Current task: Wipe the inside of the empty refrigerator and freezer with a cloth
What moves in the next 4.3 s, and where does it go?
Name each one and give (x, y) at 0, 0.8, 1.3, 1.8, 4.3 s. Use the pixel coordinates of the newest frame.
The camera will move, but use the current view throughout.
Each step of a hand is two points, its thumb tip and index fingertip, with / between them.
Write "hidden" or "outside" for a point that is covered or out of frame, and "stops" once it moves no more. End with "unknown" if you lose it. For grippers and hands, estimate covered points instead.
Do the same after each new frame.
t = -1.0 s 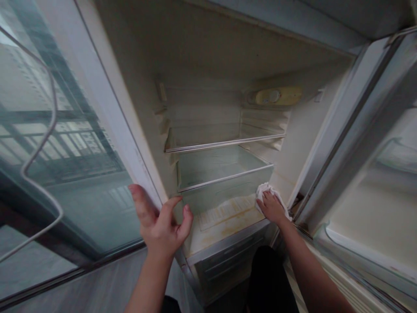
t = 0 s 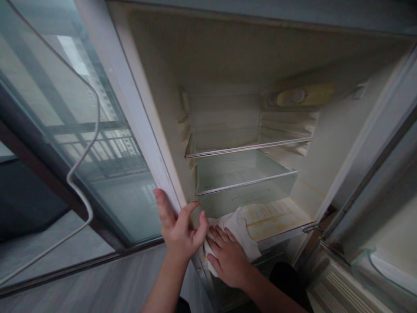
white cloth: (231, 235) (223, 243) (200, 192) (206, 195) (329, 197)
clear plastic crisper drawer: (242, 180) (242, 180) (242, 180) (242, 180) (241, 229)
right hand: (207, 258)/(203, 236) (210, 254)/(202, 240) (191, 223)/(188, 191) (187, 218)/(186, 192) (338, 199)/(309, 189)

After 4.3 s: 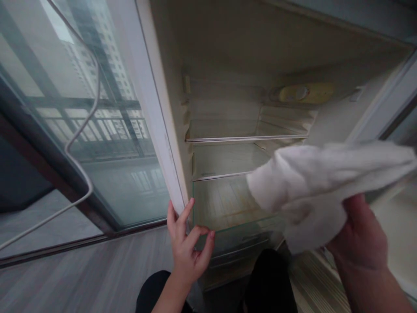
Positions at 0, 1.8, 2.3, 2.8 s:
white cloth: (316, 187) hidden (255, 215) (268, 212)
left hand: (208, 231)/(207, 233) (191, 214)/(175, 192) (207, 235)/(209, 234) (208, 233)/(206, 240)

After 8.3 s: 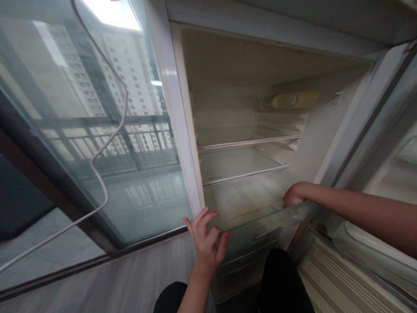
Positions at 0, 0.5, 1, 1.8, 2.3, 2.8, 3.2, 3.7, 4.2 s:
white cloth: (295, 210) (270, 189) (256, 176) (213, 180) (253, 187) (267, 193) (255, 202) (272, 250) (282, 234)
clear plastic crisper drawer: (253, 213) (253, 213) (253, 213) (253, 213) (253, 213) (253, 213) (253, 213) (257, 204) (258, 199)
left hand: (223, 231)/(223, 238) (222, 232)/(223, 238) (222, 234)/(222, 239) (223, 234)/(222, 240) (223, 234)/(222, 240) (222, 232)/(222, 239) (233, 236)/(234, 234) (258, 240)/(266, 223) (260, 237)/(270, 218)

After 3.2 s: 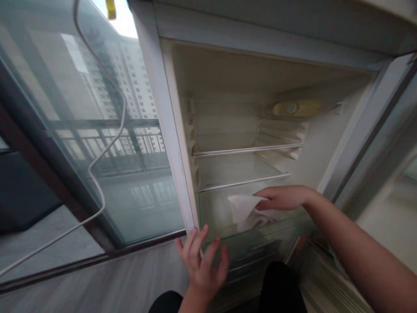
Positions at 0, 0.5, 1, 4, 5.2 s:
white cloth: (250, 211) (269, 262) (279, 246) (219, 213) (220, 220)
clear plastic crisper drawer: (251, 222) (253, 212) (255, 207) (240, 183) (240, 183)
left hand: (224, 247)/(225, 245) (253, 251)/(262, 233) (256, 247)/(265, 228) (198, 223)/(177, 216) (203, 221)/(182, 210)
right hand: (258, 214)/(254, 218) (284, 273)/(271, 258) (295, 250)/(295, 235) (217, 223)/(224, 204) (203, 245)/(203, 234)

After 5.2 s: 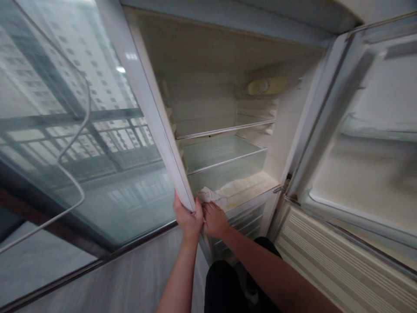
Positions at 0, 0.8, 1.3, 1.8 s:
white cloth: (212, 199) (259, 177) (269, 195) (272, 267)
left hand: (197, 200)/(176, 193) (196, 199)/(173, 193) (195, 199)/(172, 194) (264, 265)/(262, 250)
right hand: (200, 221)/(198, 213) (256, 185)/(256, 176) (271, 206)/(265, 195) (278, 264)/(266, 262)

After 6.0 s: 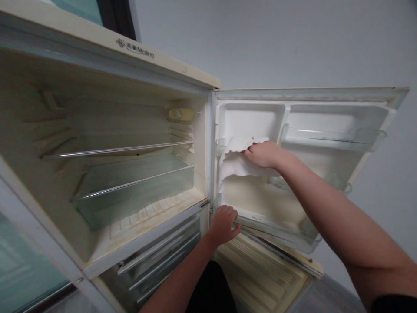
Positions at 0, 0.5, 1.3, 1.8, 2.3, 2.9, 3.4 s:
white cloth: (244, 161) (225, 139) (238, 136) (242, 138) (227, 143) (217, 155) (226, 163)
right hand: (243, 150)/(246, 152) (230, 138)/(225, 133) (233, 141)/(232, 135) (248, 141)/(238, 125) (233, 145)/(225, 134) (207, 167)/(202, 152) (240, 147)/(222, 139)

